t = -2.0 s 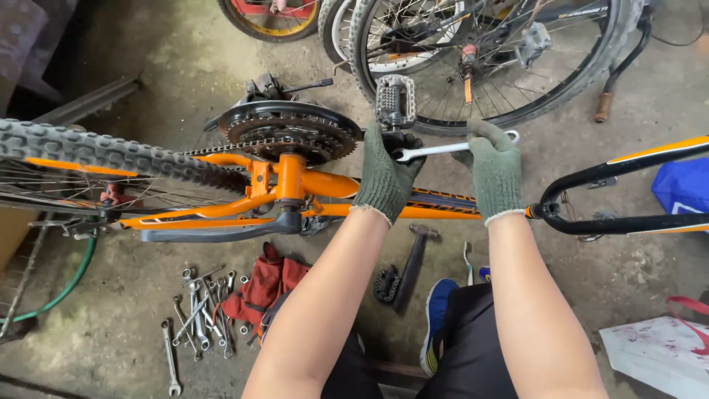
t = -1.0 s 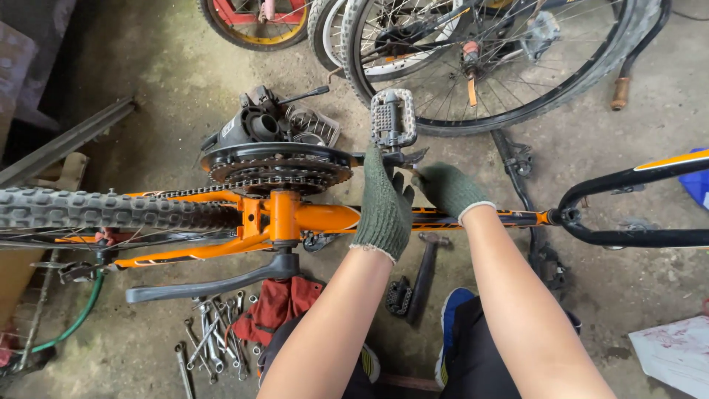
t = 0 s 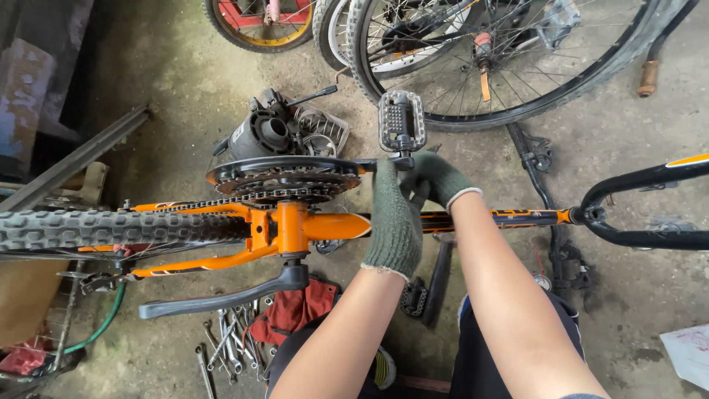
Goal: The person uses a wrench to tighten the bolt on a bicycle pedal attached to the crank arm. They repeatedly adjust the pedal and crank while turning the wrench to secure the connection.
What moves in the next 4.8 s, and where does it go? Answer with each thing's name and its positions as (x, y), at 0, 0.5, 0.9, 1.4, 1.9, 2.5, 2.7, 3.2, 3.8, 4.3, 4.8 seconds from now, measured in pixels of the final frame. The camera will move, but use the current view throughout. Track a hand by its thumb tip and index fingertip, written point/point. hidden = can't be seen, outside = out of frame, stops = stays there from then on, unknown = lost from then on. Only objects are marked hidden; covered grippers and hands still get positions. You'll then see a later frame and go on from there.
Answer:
silver combination wrench: (440, 154) (454, 143) (435, 121) (417, 135) (337, 144) (512, 145) (481, 182) (466, 167) (442, 167) (428, 164) (429, 156)
silver bicycle pedal: (401, 121) (395, 122) (388, 126) (392, 122) (391, 128) (389, 134) (392, 127) (393, 130) stops
left hand: (384, 168)/(387, 155) (371, 146)/(391, 155) (384, 153)/(398, 148) (387, 152)/(402, 151) (393, 174)/(395, 163) (367, 160)/(380, 156) (371, 158)/(382, 165) (368, 153)/(394, 158) (372, 160)/(391, 155) (363, 165)/(382, 149) (370, 164)/(390, 155)
right hand: (403, 178)/(401, 177) (456, 149)/(455, 146) (434, 108)/(439, 123) (413, 119)/(434, 62) (313, 137)/(287, 104) (589, 108)/(623, 83) (569, 163)/(549, 181) (547, 170)/(528, 166) (462, 163)/(459, 163) (436, 159)/(433, 162) (443, 121)/(453, 95)

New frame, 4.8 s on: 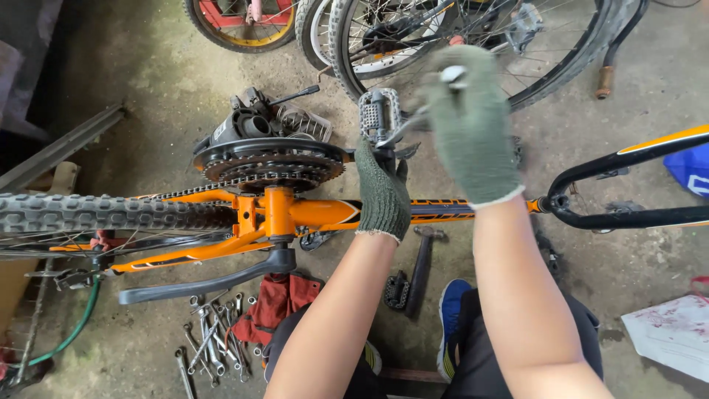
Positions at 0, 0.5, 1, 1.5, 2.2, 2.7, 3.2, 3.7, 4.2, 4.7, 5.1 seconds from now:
silver combination wrench: (417, 116) (484, 118) (437, 155) (412, 158) (398, 157) (405, 156) (412, 154) (459, 124) (428, 119) (460, 133) (423, 147)
left hand: (361, 144)/(380, 136) (355, 139)/(375, 142) (365, 143)/(374, 137) (366, 141)/(382, 137) (367, 163)/(358, 148) (375, 148)/(394, 152) (382, 165)/(361, 146) (367, 148)/(369, 139) (367, 142)/(372, 133) (352, 154)/(352, 138) (362, 147)/(358, 132)
right hand: (429, 84)/(437, 59) (549, 77)/(572, 55) (470, 157)/(465, 153) (421, 174)/(424, 171) (393, 159)/(398, 170) (391, 177)/(397, 188) (419, 151)/(410, 151) (498, 93)/(507, 90) (446, 82)/(480, 43) (509, 128)/(485, 131) (447, 151)/(445, 149)

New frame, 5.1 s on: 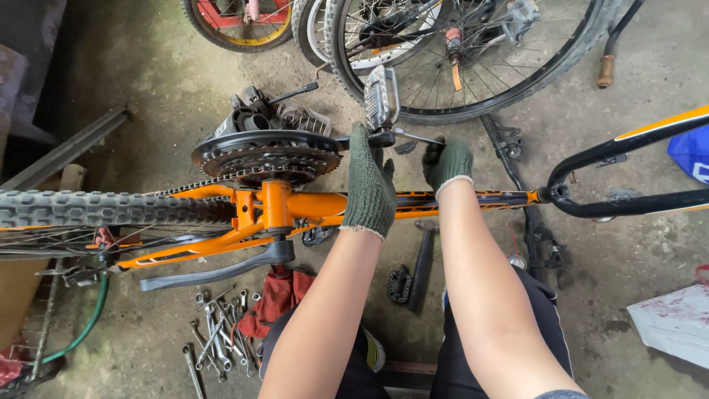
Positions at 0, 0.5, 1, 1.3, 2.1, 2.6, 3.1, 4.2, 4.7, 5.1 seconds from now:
silver combination wrench: (424, 140) (411, 146) (406, 154) (412, 151) (427, 144) (454, 103) (450, 91) (437, 95) (439, 92) (443, 91)
silver bicycle pedal: (382, 96) (386, 99) (389, 103) (392, 104) (387, 103) (383, 98) (389, 88) stops
left hand: (360, 140)/(357, 126) (378, 147)/(368, 128) (365, 160)/(372, 139) (370, 138)/(402, 145) (364, 155)/(370, 134) (356, 130)/(372, 121) (364, 127)/(385, 126) (375, 117)/(374, 95) (378, 114)/(376, 94) (376, 119)/(364, 96)
right hand: (448, 143)/(447, 141) (425, 149)/(418, 151) (396, 167)/(403, 174) (393, 157)/(392, 172) (437, 148)/(438, 149) (502, 66)/(520, 48) (494, 35)/(524, 11) (502, 24)/(482, 63) (485, 29)/(488, 14) (502, 32)/(485, 43)

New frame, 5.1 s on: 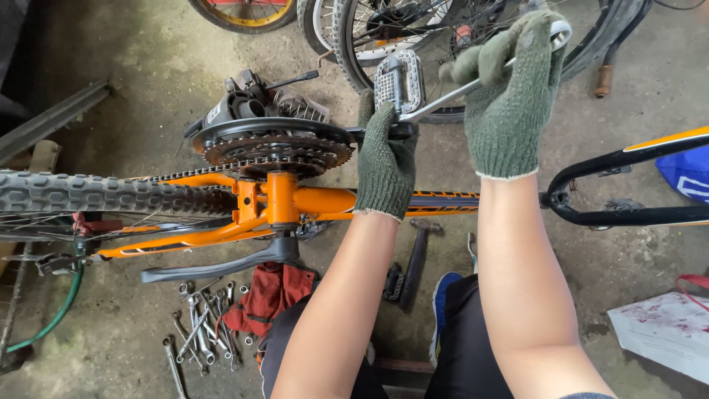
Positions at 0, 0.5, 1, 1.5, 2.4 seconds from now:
silver combination wrench: (470, 86) (457, 93) (463, 91) (563, 96) (416, 110)
left hand: (386, 112)/(373, 87) (389, 112)/(378, 87) (390, 114)/(381, 89) (383, 116)/(395, 114) (376, 124)/(378, 112)
right hand: (541, 28)/(518, 40) (532, 5)/(518, 15) (532, 17)/(517, 37) (667, 17)/(643, 44) (393, 114)/(408, 133)

